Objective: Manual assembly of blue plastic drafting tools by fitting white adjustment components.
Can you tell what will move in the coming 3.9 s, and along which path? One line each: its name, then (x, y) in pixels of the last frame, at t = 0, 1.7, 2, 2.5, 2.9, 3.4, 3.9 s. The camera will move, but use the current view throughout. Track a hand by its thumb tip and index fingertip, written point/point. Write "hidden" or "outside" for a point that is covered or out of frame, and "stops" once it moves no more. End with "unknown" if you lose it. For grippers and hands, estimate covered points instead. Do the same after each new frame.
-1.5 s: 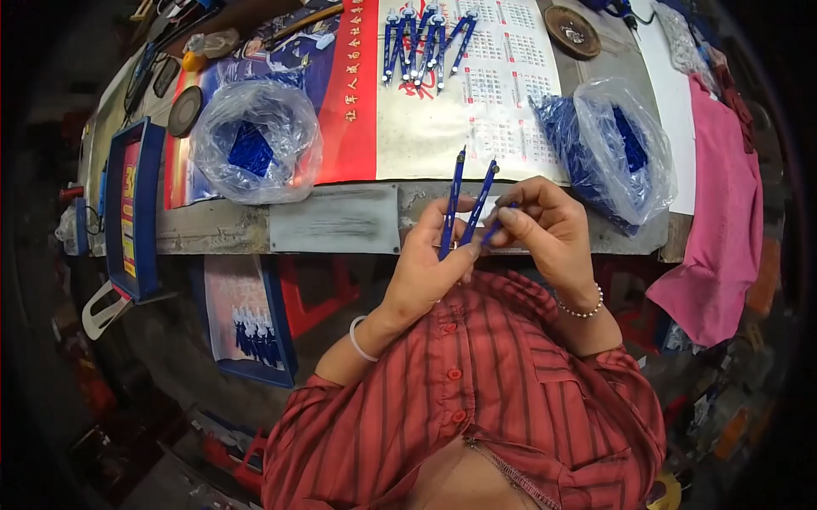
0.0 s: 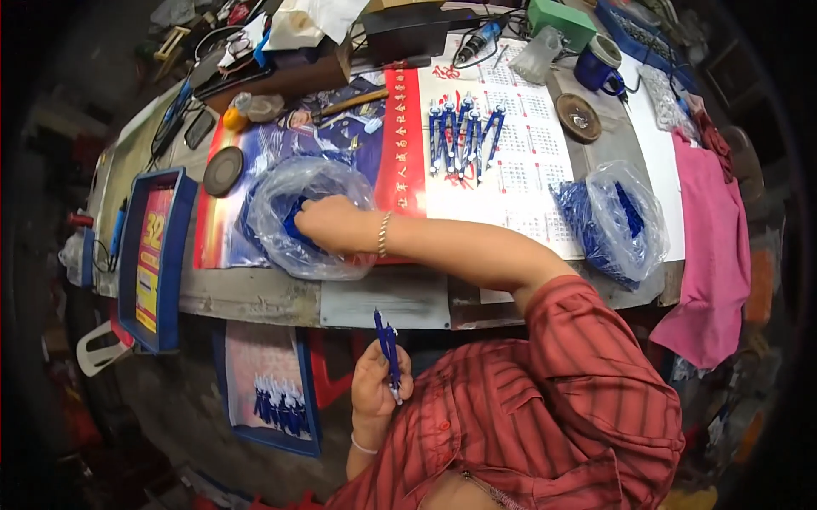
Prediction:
blue drafting compass with white head: (389, 357) (446, 308) (465, 304) (478, 306) (480, 311) (484, 315) (489, 307)
small blue plastic strip: hidden (513, 248) (511, 266) (481, 320) (480, 324) (482, 327) hidden
left hand: (382, 354)/(393, 360) (434, 313)/(441, 313) (453, 309)/(458, 305) (469, 323)/(472, 306) (472, 331)/(475, 308) (476, 335)/(477, 310) (475, 324)/(481, 311)
right hand: (320, 235)/(313, 225) (505, 260)/(502, 243) (510, 260)/(501, 255) (502, 321)/(497, 312) (500, 324)/(489, 316) (500, 325)/(493, 317) (504, 297)/(518, 255)

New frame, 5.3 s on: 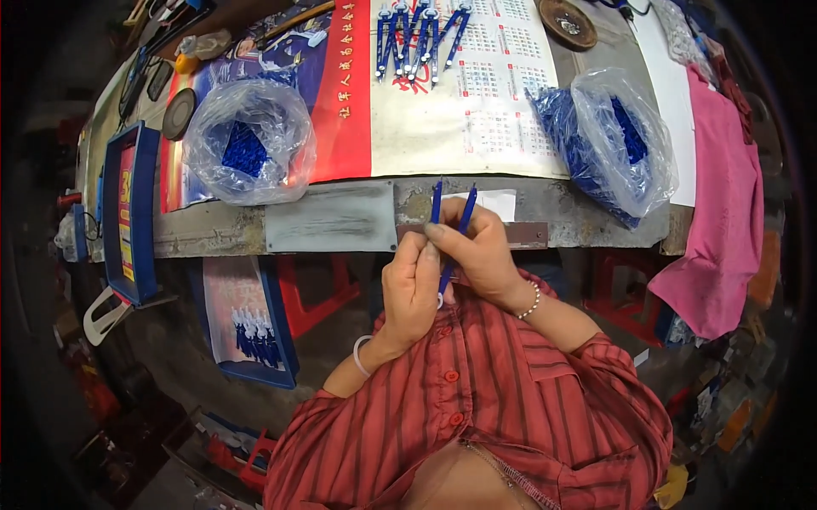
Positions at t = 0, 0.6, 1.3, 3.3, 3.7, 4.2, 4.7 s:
blue drafting compass with white head: (448, 236) (423, 232) (441, 232) (447, 237) (444, 236) (362, 273) (358, 277)
left hand: (435, 248)/(443, 260) (420, 237)/(424, 245) (444, 239)/(443, 230) (462, 258)/(454, 233) (450, 251)/(454, 237) (347, 268)/(370, 272) (344, 273)/(358, 276)
right hand: (436, 220)/(441, 230) (634, 148)/(635, 131) (635, 133)/(637, 123) (466, 226)/(471, 220) (463, 217)/(462, 215) (297, 146)/(298, 143) (271, 148)/(266, 146)

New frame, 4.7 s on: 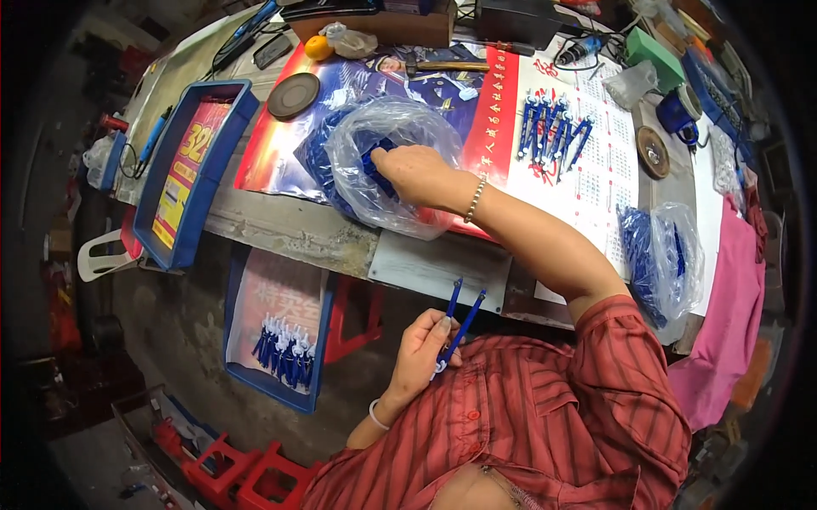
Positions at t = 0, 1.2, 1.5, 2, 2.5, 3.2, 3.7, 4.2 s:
blue drafting compass with white head: (456, 328) (545, 306) (542, 308) (537, 308) (536, 314) (561, 317) (557, 319) (549, 325)
small blue plastic strip: hidden (574, 294) (546, 312) (568, 300) (550, 317) hidden hidden hidden
left hand: (445, 320)/(454, 326) (536, 313)/(539, 308) (535, 314)/(540, 307) (533, 317)/(537, 304) (536, 325)/(538, 305) (545, 325)/(547, 325) (544, 328)/(544, 336) (539, 326)/(539, 338)
right hand: (399, 178)/(393, 173) (584, 287)/(577, 277) (564, 303)/(565, 296) (559, 315)/(558, 291) (557, 300)/(550, 295) (555, 309)/(552, 308) (552, 301)/(551, 316) (557, 298)/(554, 310)

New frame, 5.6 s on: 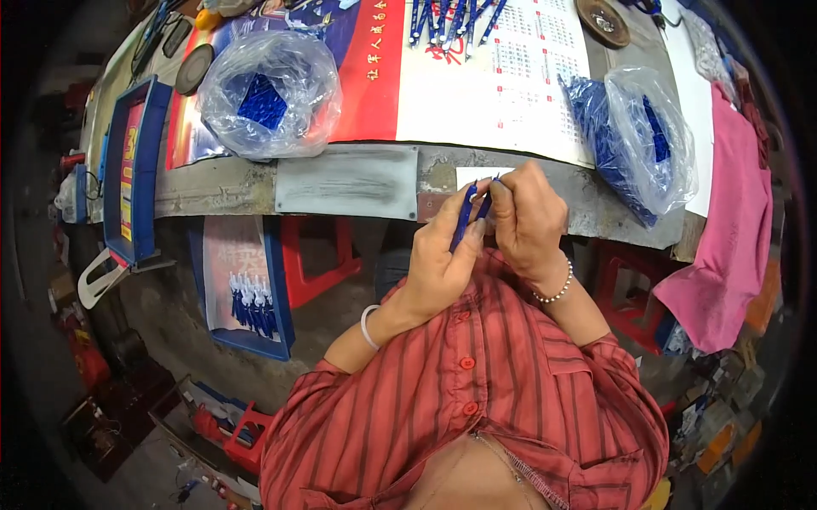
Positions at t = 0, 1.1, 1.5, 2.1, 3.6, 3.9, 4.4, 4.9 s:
blue drafting compass with white head: (467, 219) (491, 165) (500, 125) (505, 131) stops
left hand: (478, 228)/(478, 186) (469, 162)/(457, 103) (494, 170)/(493, 176) (491, 174)/(488, 176) (490, 173)/(485, 177) stops
right hand: (493, 185)/(500, 185) (536, 195)/(539, 181) (516, 146)/(514, 136) (502, 107)/(501, 122) (502, 111)/(495, 110) stops

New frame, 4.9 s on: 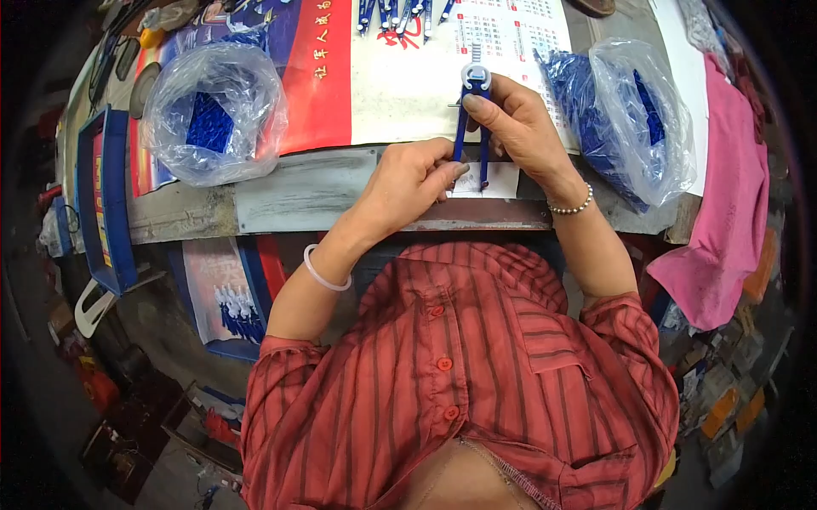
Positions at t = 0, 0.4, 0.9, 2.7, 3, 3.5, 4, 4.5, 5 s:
blue drafting compass with white head: (474, 125) (473, 125) (479, 141) (231, 323) hidden hidden hidden hidden hidden
blue drafting compass with white head: hidden hidden hidden hidden hidden outside outside (475, 204) (434, 200)
left hand: (462, 169)/(450, 173) (460, 168)/(451, 173) (463, 206)/(465, 203) (239, 331)/(240, 332) (245, 333)/(237, 326) (242, 314)/(232, 302) (334, 269)/(327, 253) (444, 286)/(450, 190) (435, 245)/(449, 197)
right hand: (467, 101)/(459, 95) (466, 102)/(457, 92) (499, 164)/(491, 142) (368, 296)/(361, 275) (389, 210)/(385, 186) outside outside (465, 277)/(448, 257) (660, 131)/(662, 104)

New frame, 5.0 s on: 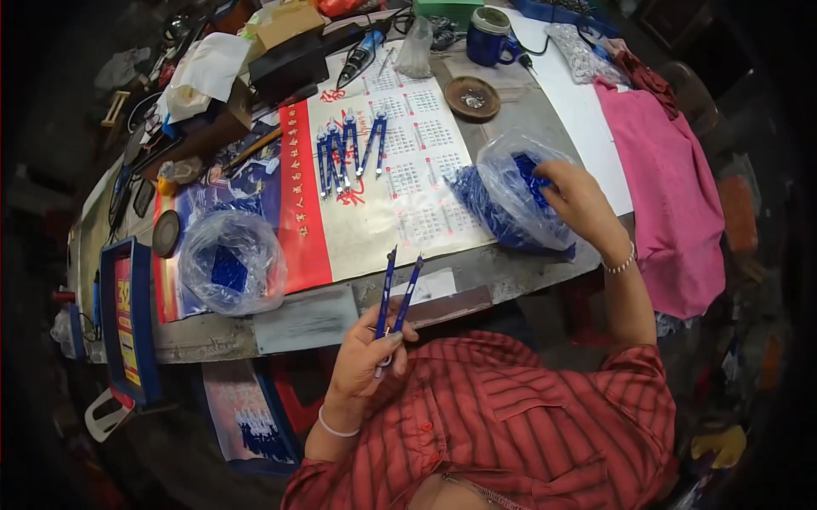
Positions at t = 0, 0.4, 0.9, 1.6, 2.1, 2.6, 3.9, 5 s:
blue drafting compass with white head: (394, 310) (406, 325) (413, 306) (398, 312) (399, 311) (399, 312) (335, 361) (303, 333)
small blue plastic strip: hidden hidden (476, 264) (402, 301) (408, 297) (407, 293) hidden hidden
small blue plastic strip: hidden hidden hidden hidden hidden hidden (241, 274) (336, 290)
left hand: (397, 337)/(403, 305) (410, 344)/(412, 321) (407, 318)/(416, 299) (370, 315)/(402, 301) (371, 313)/(403, 299) (399, 319)/(403, 300) (319, 364)/(336, 364) (288, 339)/(302, 336)
right hand: (546, 193)/(539, 172) (544, 187)/(542, 176) (478, 254)/(464, 246) (411, 303)/(405, 293) (412, 292)/(408, 287) (405, 292)/(404, 289) (250, 279)/(246, 272) (347, 296)/(350, 293)

